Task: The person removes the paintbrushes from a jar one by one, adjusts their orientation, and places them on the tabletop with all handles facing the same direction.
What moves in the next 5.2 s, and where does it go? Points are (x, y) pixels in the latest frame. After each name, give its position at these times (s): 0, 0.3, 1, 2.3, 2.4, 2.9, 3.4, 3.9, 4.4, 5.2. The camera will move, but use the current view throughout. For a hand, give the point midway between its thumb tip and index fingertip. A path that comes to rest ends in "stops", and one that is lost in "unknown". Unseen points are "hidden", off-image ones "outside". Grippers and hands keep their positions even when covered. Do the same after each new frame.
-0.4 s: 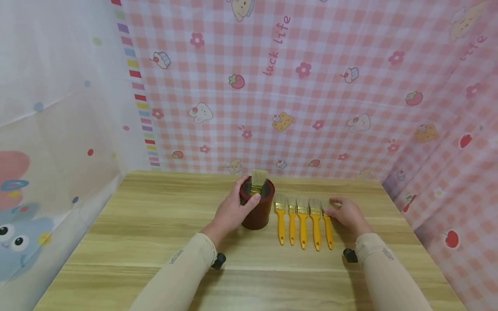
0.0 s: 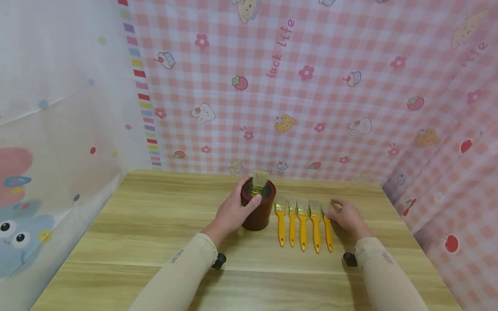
wide yellow-handled paintbrush: (258, 191) (258, 191) (258, 191) (258, 191) (258, 191) (255, 191) (255, 187) (281, 160) (343, 195) (342, 225)
right hand: (323, 203) (324, 203) (324, 204) (276, 175) (271, 175) (259, 175) (254, 177) (293, 140) (343, 167) (340, 202)

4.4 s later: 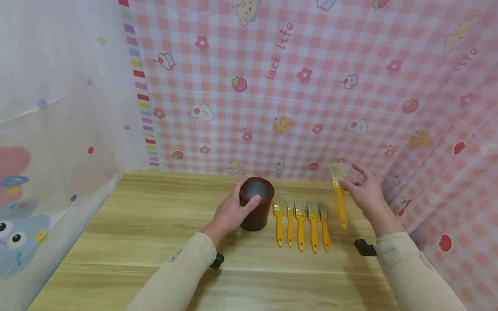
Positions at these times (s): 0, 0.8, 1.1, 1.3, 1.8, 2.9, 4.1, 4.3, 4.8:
wide yellow-handled paintbrush: (340, 195) (339, 225) stops
right hand: (340, 168) (338, 203) (335, 206) stops

